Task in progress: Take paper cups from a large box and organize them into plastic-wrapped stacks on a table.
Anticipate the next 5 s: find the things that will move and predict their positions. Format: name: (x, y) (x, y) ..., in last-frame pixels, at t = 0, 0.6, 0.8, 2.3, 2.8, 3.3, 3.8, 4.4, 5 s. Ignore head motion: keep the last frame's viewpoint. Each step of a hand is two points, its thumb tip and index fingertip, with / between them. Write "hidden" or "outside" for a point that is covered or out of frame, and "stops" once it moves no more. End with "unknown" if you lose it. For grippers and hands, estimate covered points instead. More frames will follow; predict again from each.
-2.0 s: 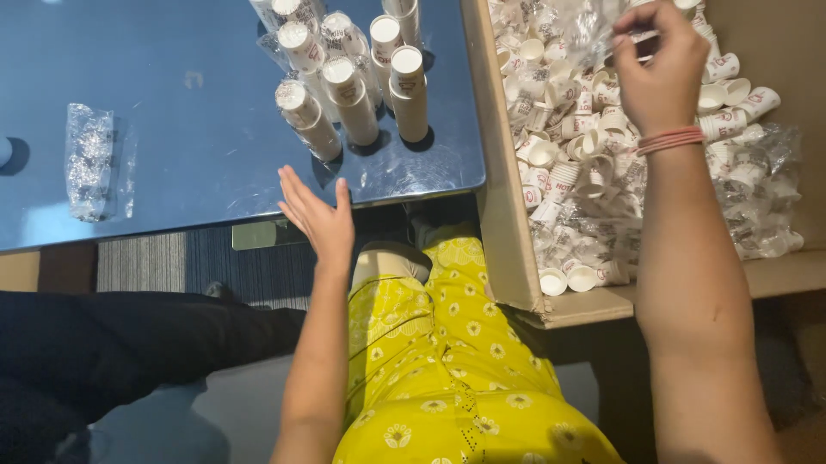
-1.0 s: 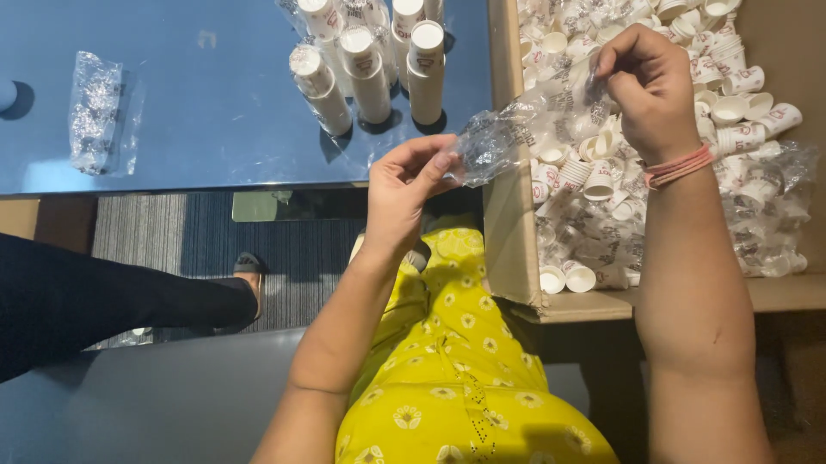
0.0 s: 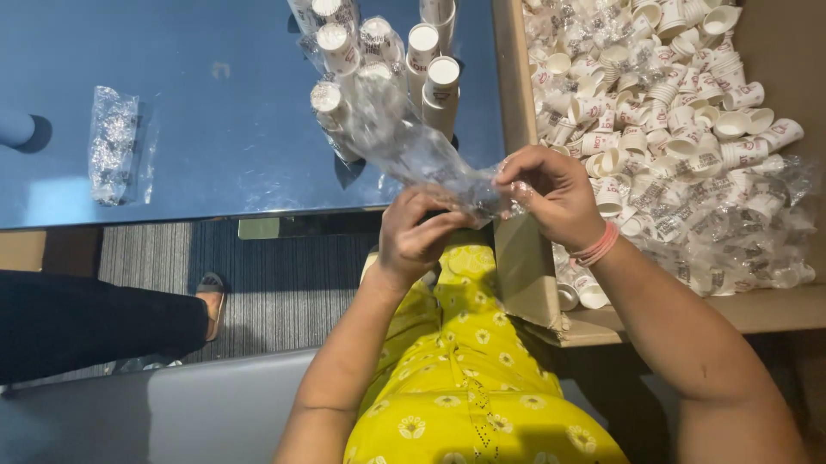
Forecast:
clear printed plastic sleeve: (419, 152) (487, 118) (532, 139) (484, 35) (471, 64) (473, 74) (476, 103) (457, 113) (369, 177)
tall stack of white paper cups: (440, 97) (440, 97) (440, 97) (457, 102) (447, 131) (459, 121) (468, 124) (450, 129) (367, 188)
left hand: (462, 224)/(464, 214) (447, 170)/(451, 147) (444, 148)/(448, 130) (437, 104)/(438, 97) (429, 121)/(434, 109) (435, 125)/(440, 113) (441, 143)/(440, 128) (462, 161)/(426, 122) (382, 176)/(395, 156)
right hand: (508, 189)/(503, 180) (533, 153)/(507, 148) (491, 146)/(489, 127) (479, 85)/(482, 76) (486, 114)/(476, 94) (492, 112)/(492, 114) (475, 145)/(472, 129) (469, 148)/(460, 134) (419, 195)/(416, 176)

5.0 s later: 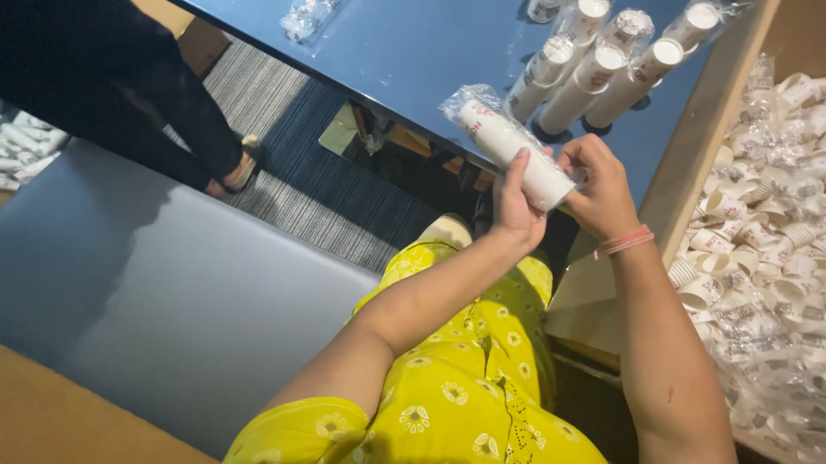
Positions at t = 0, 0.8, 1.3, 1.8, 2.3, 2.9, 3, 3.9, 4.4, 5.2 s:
clear printed plastic sleeve: (508, 147) (521, 159) (576, 194) (566, 188) (563, 187) (561, 198) (568, 187) (488, 84) stops
tall stack of white paper cups: (514, 152) (521, 159) (576, 194) (566, 188) (563, 187) (561, 198) (568, 187) (488, 84) stops
left hand: (519, 153)/(535, 144) (556, 185)/(567, 180) (532, 216)/(578, 237) (573, 213)/(548, 151) (578, 191)/(568, 131) (543, 149)/(574, 135) (552, 173)/(564, 135) (496, 120)/(475, 98) (487, 137)/(451, 77) (479, 138)/(446, 86)
right hand: (547, 186)/(557, 167) (574, 193)/(578, 176) (611, 167)/(623, 169) (605, 173)/(608, 170) (568, 174)/(569, 165) (595, 151)/(577, 169) (605, 145)/(584, 167) (574, 174)/(579, 165) (717, 270)/(733, 260) (605, 232)/(605, 217)

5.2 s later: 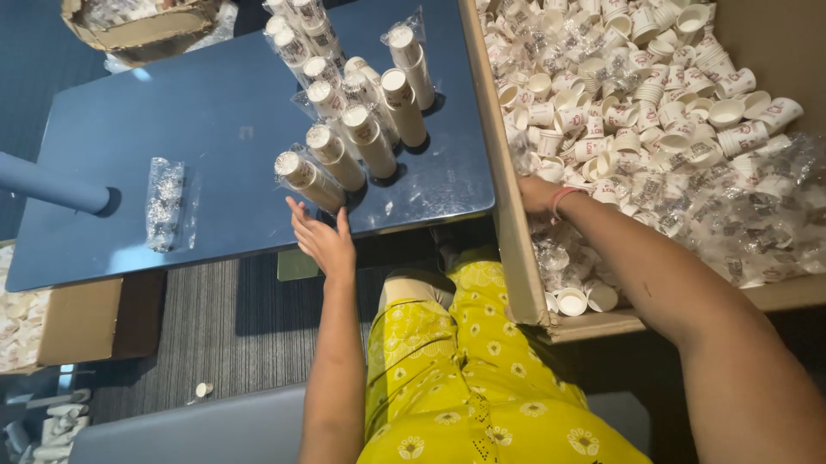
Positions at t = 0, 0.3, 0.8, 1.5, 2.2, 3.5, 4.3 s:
clear printed plastic sleeve: hidden hidden hidden (527, 113) (470, 106) (408, 307) (406, 277)
tall stack of white paper cups: (404, 108) (404, 108) (404, 108) (404, 108) (404, 108) (404, 108) (425, 176)
left hand: (345, 211)/(285, 200) (363, 238)/(302, 239) (444, 221)/(412, 194) (478, 230)/(464, 201) (470, 178)/(490, 149) (376, 270)/(383, 263) (359, 280)/(373, 284)
right hand: (507, 197)/(501, 183) (514, 171)/(520, 162) (517, 171)/(516, 182) (544, 152)/(545, 147) (537, 147)/(535, 125) (411, 138)/(421, 88) (430, 211)/(431, 182)

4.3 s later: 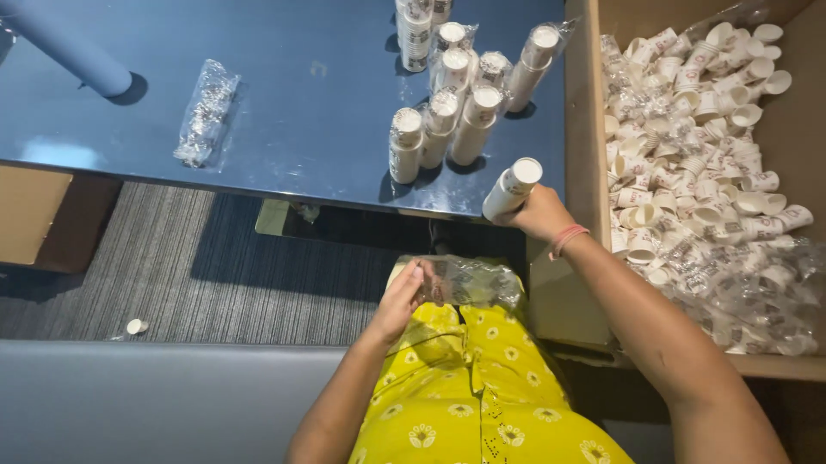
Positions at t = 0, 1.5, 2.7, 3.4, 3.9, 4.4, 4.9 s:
clear printed plastic sleeve: (467, 281) (532, 137) (518, 177) (471, 169) (451, 244) (488, 244) (480, 268)
tall stack of white paper cups: (511, 189) (515, 178) (510, 189) (475, 171) (454, 245) (488, 244) (480, 268)
left hand: (418, 270)/(430, 278) (473, 185)/(479, 178) (493, 208)/(467, 170) (513, 215)/(511, 196) (474, 265)/(489, 243) (459, 268)/(485, 274) (492, 295)/(465, 233)
right hand: (500, 224)/(505, 196) (548, 171)/(548, 159) (517, 199)/(517, 204) (508, 197)/(517, 180) (500, 243)/(507, 231) (500, 243)/(513, 241) (493, 247)/(508, 257)

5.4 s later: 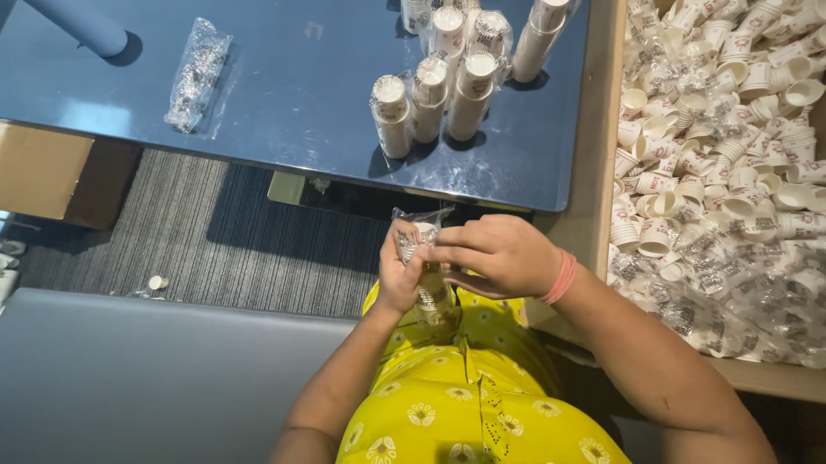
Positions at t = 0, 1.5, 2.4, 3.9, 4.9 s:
clear printed plastic sleeve: (427, 267) (334, 119) (353, 120) stops
tall stack of white paper cups: (427, 267) (334, 119) (353, 120) stops
large cardboard box of cups: (710, 187) (710, 187) (710, 187) (778, 168) (716, 284)
left hand: (430, 251)/(425, 239) (366, 150)/(326, 134) (381, 164)/(331, 134) (365, 184)/(346, 163) (377, 161)/(350, 136)
right hand: (447, 279)/(437, 253) (463, 252)/(457, 240) (565, 251)/(583, 225) (702, 326)/(714, 348) (712, 426)/(735, 427)

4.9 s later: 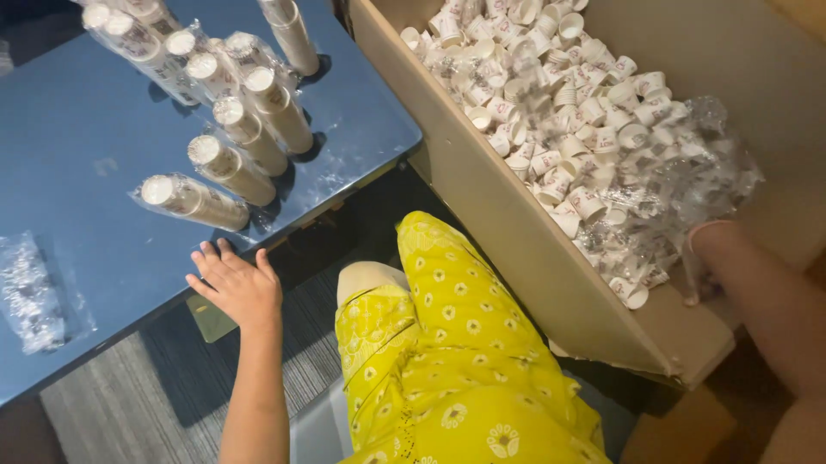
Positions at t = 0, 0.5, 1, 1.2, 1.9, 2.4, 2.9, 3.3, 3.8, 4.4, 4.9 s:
large cardboard box of cups: (600, 161) (667, 206) stops
short stack of white paper cups: hidden hidden (603, 192) (597, 217) (626, 181) (634, 171) (626, 154) (599, 161) hidden hidden (552, 141)
white paper cup with red print: hidden hidden hidden hidden hidden hidden hidden (661, 94) (628, 139) (610, 152) hidden
left hand: (262, 248)/(219, 243) (262, 270)/(202, 256) (273, 280)/(214, 261) (280, 287)/(220, 266) (668, 202)/(637, 116) (644, 200)/(626, 160) (655, 181)/(623, 152) (639, 181)/(599, 132) (655, 197)/(614, 94) (647, 165)/(596, 91) (589, 158)/(551, 134)
right hand: (678, 269)/(693, 256) (602, 179)/(615, 171) (624, 207)/(597, 197) (608, 208)/(595, 186) (646, 167)/(634, 153) (664, 148)/(658, 139) (661, 160)/(656, 147) (680, 109)/(677, 94) (649, 135)/(649, 110) (621, 178)/(613, 170) (594, 196)/(588, 177)

